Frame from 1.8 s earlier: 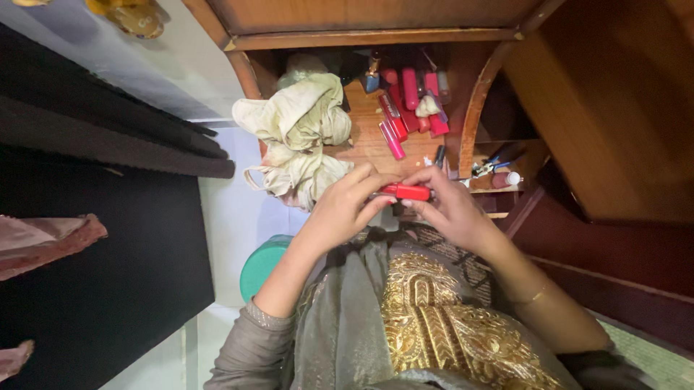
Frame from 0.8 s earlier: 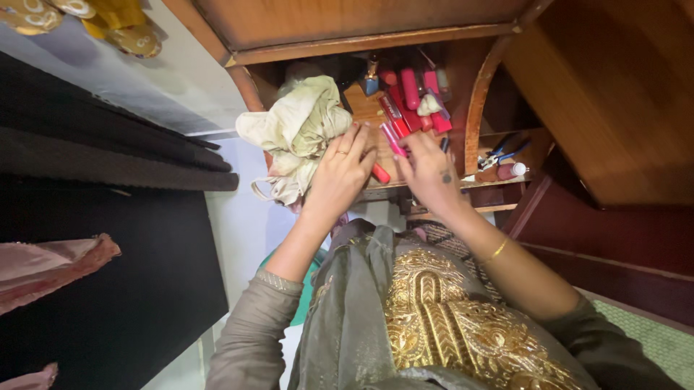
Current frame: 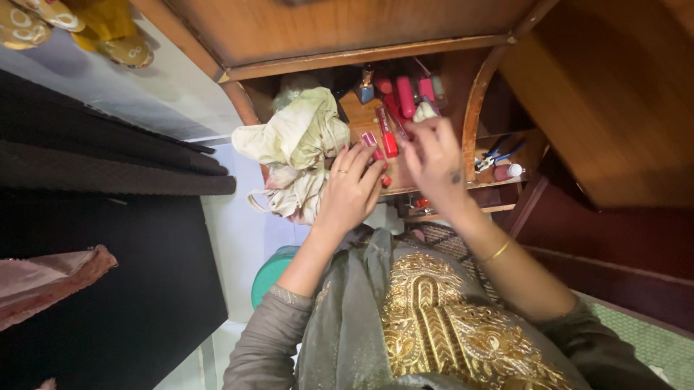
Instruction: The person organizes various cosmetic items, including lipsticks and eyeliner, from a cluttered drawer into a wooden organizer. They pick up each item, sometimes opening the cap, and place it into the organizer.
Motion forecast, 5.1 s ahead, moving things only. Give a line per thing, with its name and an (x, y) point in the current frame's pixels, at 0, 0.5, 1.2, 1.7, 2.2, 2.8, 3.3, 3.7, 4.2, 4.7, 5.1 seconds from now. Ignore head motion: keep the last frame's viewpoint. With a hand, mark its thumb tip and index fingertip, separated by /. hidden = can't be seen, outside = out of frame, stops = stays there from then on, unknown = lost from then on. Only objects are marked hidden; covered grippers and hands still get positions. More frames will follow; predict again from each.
slim pink lip gloss with bright pink cap: (372, 146) (379, 147) (391, 145) (373, 122) (402, 164) (446, 163) (435, 166) (437, 172) (413, 177) (419, 179) (413, 175)
cream cloth bag: (295, 130) (295, 130) (307, 139) (295, 124) (299, 133) stops
left hand: (379, 181)/(381, 162) (382, 189)/(374, 162) (359, 176)/(354, 152) (333, 157)/(331, 137) (388, 176)/(388, 141) (422, 163)/(427, 169) (418, 172)/(420, 166) (421, 184)/(420, 173) (404, 185)/(406, 176) (414, 194)/(410, 174) (397, 178)/(397, 177)
right hand: (402, 140)/(408, 125) (379, 160)/(379, 142) (396, 156)/(400, 147) (373, 146)/(366, 134) (425, 155)/(412, 154) (454, 172)/(451, 152) (457, 181)/(454, 179) (461, 179)/(460, 158) (483, 164)/(483, 146) (439, 179)/(437, 187) (454, 176)/(454, 163)

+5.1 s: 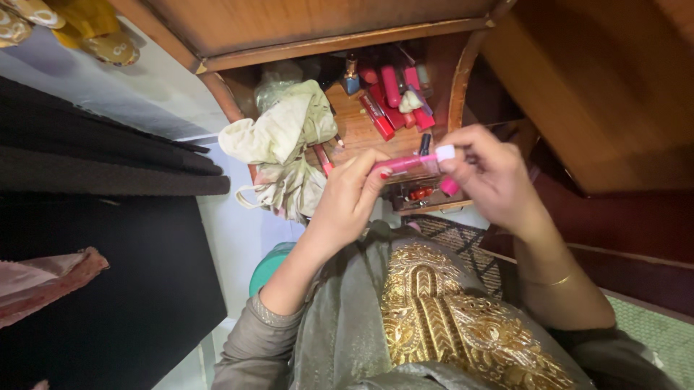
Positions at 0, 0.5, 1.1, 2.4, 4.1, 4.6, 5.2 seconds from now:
left hand: (387, 168)/(387, 168) (384, 171)/(386, 170) (397, 181)/(392, 160) (401, 181)/(395, 165) (399, 175)/(401, 153) (398, 179)/(400, 162) (398, 180)/(400, 162)
right hand: (444, 163)/(443, 151) (453, 167)/(451, 150) (463, 142)/(446, 162) (440, 171)/(424, 174) unknown

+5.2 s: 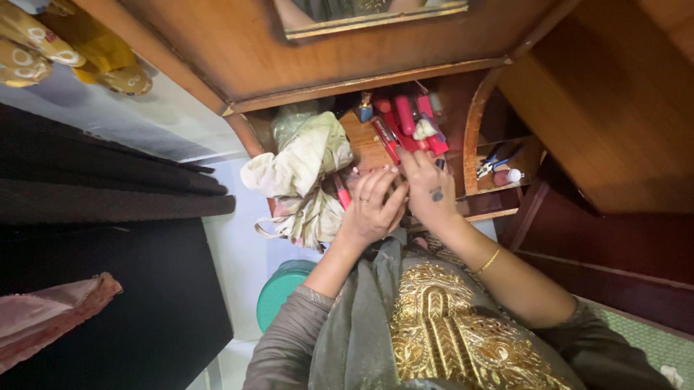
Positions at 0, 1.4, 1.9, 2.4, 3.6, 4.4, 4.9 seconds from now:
red lip gloss with lettering: (386, 139) outside hidden hidden hidden hidden hidden
thick pink lipstick with black base: (404, 115) (404, 115) (404, 115) (404, 115) (439, 166) (426, 172) (483, 187)
left hand: (403, 199)/(405, 182) (401, 196)/(395, 173) (409, 197)/(402, 175) (403, 187)/(396, 167) (421, 178)/(421, 156) (403, 167)/(420, 168) (423, 180)/(437, 178)
right hand: (403, 173)/(398, 153) outside unknown

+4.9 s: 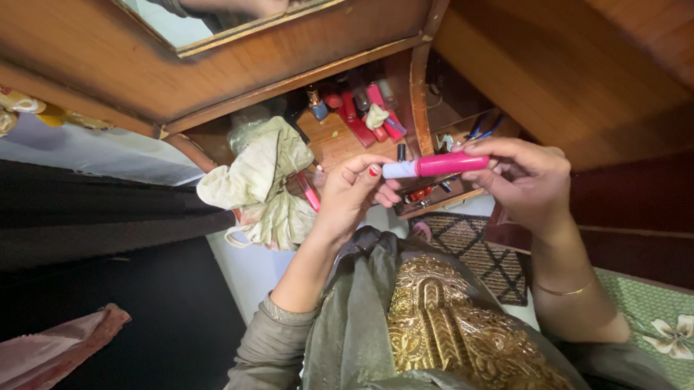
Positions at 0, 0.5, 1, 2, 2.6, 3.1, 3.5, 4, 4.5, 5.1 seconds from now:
thick pink lipstick with black base: (434, 166) (427, 171) outside outside outside outside hidden hidden hidden hidden
small red lipstick: (380, 133) (380, 133) hidden hidden hidden hidden hidden hidden hidden (363, 164)
left hand: (375, 167)/(391, 164) (404, 182)/(405, 156) (385, 136)/(378, 92) (379, 150)/(384, 134) (384, 155)/(389, 141) (387, 163)/(393, 147) (363, 168)/(366, 156) (315, 175)/(315, 168) (318, 175)/(316, 168) (342, 181)/(335, 158)
right hand: (472, 167)/(471, 148) (447, 175)/(444, 156) outside outside outside outside outside (341, 120)/(347, 102) (339, 126)/(357, 111) (375, 156)/(371, 151)

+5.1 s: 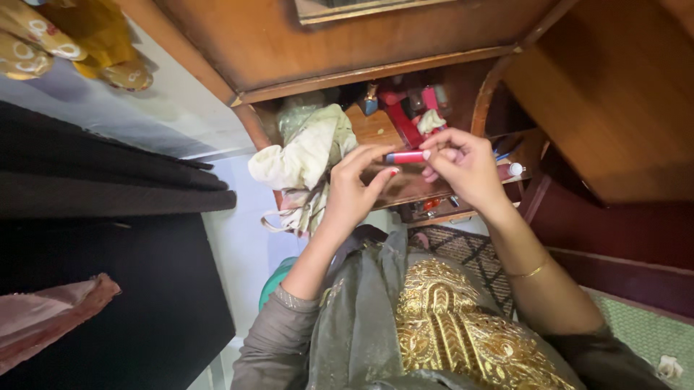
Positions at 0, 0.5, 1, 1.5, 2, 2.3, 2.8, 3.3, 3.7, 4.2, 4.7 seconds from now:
small red lipstick: (408, 158) (399, 158) (353, 164) (355, 157) (357, 149) (349, 153) (415, 160) (440, 161) (448, 163) (453, 174) (493, 197)
large red lipstick with gold band: (389, 97) (389, 97) (391, 98) (392, 98) (394, 98) (406, 115) (461, 142) (487, 146) (492, 166) (520, 165) (561, 164)
left hand: (392, 172)/(390, 147) (388, 176)/(388, 152) (360, 174)/(357, 156) (362, 171)/(358, 152) (365, 162)/(358, 139) (359, 159)/(351, 148) (445, 160)/(444, 140) (479, 159)/(479, 136) (480, 173)/(495, 150) (494, 177)/(499, 151) (526, 175)/(546, 136)
right hand: (426, 152)/(423, 147) (413, 145)/(407, 138) (372, 111)/(374, 92) (374, 130)/(374, 94) (398, 109)/(402, 88) (422, 116)/(412, 113) (477, 143)/(467, 131) (562, 138)/(551, 119) (582, 169)/(559, 145) (525, 178)/(536, 149) (562, 179)/(564, 149)

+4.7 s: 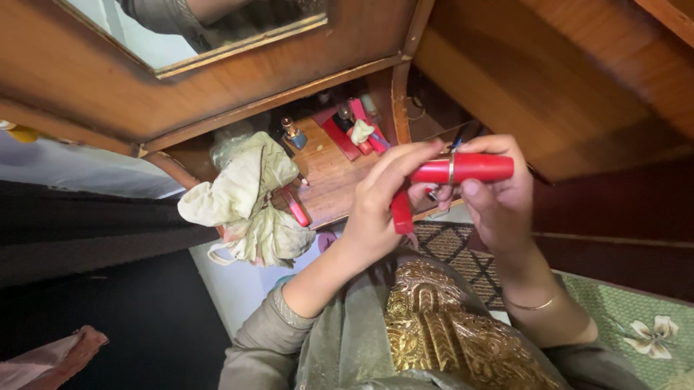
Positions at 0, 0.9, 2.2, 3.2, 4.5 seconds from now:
small red lipstick: (401, 212) (383, 185) (323, 185) (327, 186) (337, 176)
large red lipstick with gold band: (461, 168) (580, 47) outside hidden hidden
left hand: (429, 185)/(433, 148) (417, 170)/(419, 133) (352, 175)/(355, 169) (318, 167)/(339, 169) (355, 170)/(348, 141)
right hand: (468, 181)/(469, 150) (557, 77)/(661, 32) outside (362, 114)/(376, 107) (375, 103)/(380, 95)

